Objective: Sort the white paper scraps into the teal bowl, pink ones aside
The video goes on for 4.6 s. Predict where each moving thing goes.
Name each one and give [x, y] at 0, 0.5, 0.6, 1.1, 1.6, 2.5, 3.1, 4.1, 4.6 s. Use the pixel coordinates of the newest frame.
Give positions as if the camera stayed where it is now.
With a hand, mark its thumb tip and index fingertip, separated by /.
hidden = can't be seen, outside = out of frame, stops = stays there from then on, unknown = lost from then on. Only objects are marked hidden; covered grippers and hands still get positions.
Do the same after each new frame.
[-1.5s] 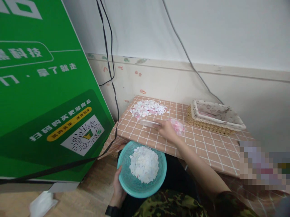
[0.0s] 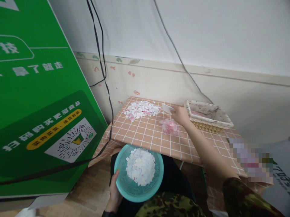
white plastic scraper card: [168, 109] [164, 110] [163, 110] [157, 114] [158, 115] [158, 116] [158, 119] [157, 119] [160, 117]
small clump of white paper scraps: hidden hidden hidden [152, 119] [151, 122] [151, 124] [151, 126] stops
right hand: [172, 112]/[171, 110] [169, 112]/[168, 110] [169, 111]/[166, 110] [163, 113]/[160, 112] [164, 116]/[161, 115] [162, 117]/[160, 114] [164, 118]/[161, 116] [162, 119]/[160, 118] [164, 117]/[164, 117]

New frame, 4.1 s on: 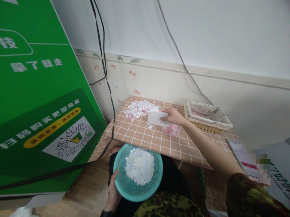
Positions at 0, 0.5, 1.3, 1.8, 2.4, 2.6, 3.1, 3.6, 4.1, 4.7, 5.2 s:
white plastic scraper card: [157, 119] [161, 117] [161, 112] [158, 112] [159, 109] [158, 109] [162, 111] [161, 109] [158, 111] [162, 110] [163, 112]
right hand: [163, 118]/[161, 118] [165, 116]/[164, 117] [166, 113]/[163, 111] [164, 112]/[160, 111] [165, 109]/[162, 108] [165, 109]/[161, 108] [166, 110]/[163, 109] [168, 110]/[165, 108] [165, 111]/[162, 110] [167, 110]/[165, 109] [168, 111]/[166, 110]

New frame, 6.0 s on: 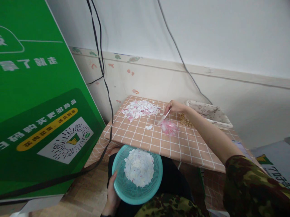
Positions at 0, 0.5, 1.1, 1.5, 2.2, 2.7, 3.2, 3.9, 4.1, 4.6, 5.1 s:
white plastic scraper card: [164, 118] [159, 114] [165, 113] [168, 108] [168, 111] [163, 115] [162, 117] [157, 115] [156, 116] [155, 121] [147, 122]
right hand: [169, 113]/[165, 114] [161, 114]/[158, 113] [171, 111]/[168, 110] [177, 109]/[174, 107] [172, 111]/[167, 107] [167, 113]/[164, 112] [166, 115]/[163, 113] [162, 114]/[156, 107] [161, 114]/[156, 109] [159, 121]/[157, 112] [155, 126]/[150, 118]

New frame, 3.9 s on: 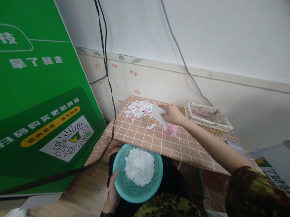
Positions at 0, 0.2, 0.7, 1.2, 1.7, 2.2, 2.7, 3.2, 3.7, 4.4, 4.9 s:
teal plastic bowl: [138, 172] [138, 172] [138, 173] [138, 173] [137, 173] [135, 173] [134, 174] [134, 174] [134, 174] [130, 173] [127, 171]
white plastic scraper card: [159, 115] [158, 117] [156, 121] [149, 122] [150, 125] [155, 125] [157, 127] [153, 134] [152, 142] [140, 150] [135, 145]
small clump of white paper scraps: [151, 127] [151, 127] [150, 127] [149, 128] [148, 132] [147, 136] [147, 136] [146, 138] [144, 144] [135, 156] hidden
left hand: [118, 171]/[122, 167] [118, 171]/[122, 168] [118, 171]/[122, 167] [118, 171]/[122, 167] [117, 172]/[121, 167] [114, 169]/[117, 164] [113, 168]/[116, 164] [111, 167]/[115, 164] [110, 167]/[115, 163] [106, 166]/[111, 162] [105, 165]/[110, 161]
right hand: [164, 114]/[158, 108] [162, 115]/[158, 110] [161, 121]/[158, 112] [157, 126]/[152, 118] [161, 130]/[154, 121] [165, 134]/[157, 125] [165, 135]/[159, 125] [163, 139]/[156, 130] [162, 147]/[154, 138] [153, 154]/[143, 144] [147, 149]/[137, 142]

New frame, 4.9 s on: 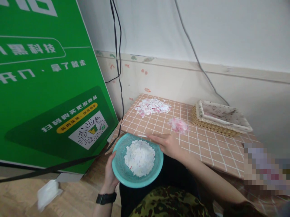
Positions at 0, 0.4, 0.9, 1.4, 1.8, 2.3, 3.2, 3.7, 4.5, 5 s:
teal plastic bowl: [137, 160] [139, 161] [151, 171] [149, 169] stops
white plastic scraper card: [145, 138] [170, 124] [163, 109] [163, 109] [164, 109] [166, 107] [169, 113] [169, 114] [172, 112] [165, 122]
left hand: [118, 153]/[123, 150] [120, 154]/[124, 151] [132, 162]/[134, 160] stops
right hand: [156, 142]/[147, 135] [178, 130]/[175, 122] [169, 109]/[165, 105] [169, 107]/[164, 104] [170, 107]/[165, 104] [171, 107]/[166, 103] [174, 112]/[168, 109] [174, 113]/[169, 110] [176, 111]/[173, 107] [171, 120]/[168, 115]

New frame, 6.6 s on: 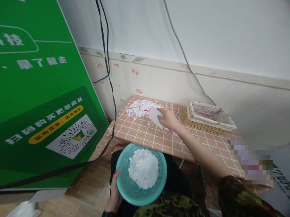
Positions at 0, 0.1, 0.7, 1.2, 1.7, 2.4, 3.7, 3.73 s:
teal plastic bowl: [141, 174] [141, 174] [141, 174] [141, 174] [141, 174] [142, 174] [132, 166] [132, 167]
white plastic scraper card: [156, 117] [156, 119] [157, 119] [161, 118] [155, 119] [161, 124] [145, 120] [145, 120]
left hand: [120, 170]/[125, 166] [121, 170]/[125, 166] [121, 169]/[125, 166] [121, 169]/[124, 166] [120, 170]/[124, 166] [121, 169]/[124, 166] [111, 160]/[114, 157] [111, 160]/[114, 157]
right hand: [160, 116]/[156, 109] [160, 117]/[156, 110] [160, 117]/[158, 110] [164, 115]/[161, 109] [160, 118]/[156, 110] [165, 123]/[164, 114] [151, 123]/[148, 115] [151, 123]/[147, 116]

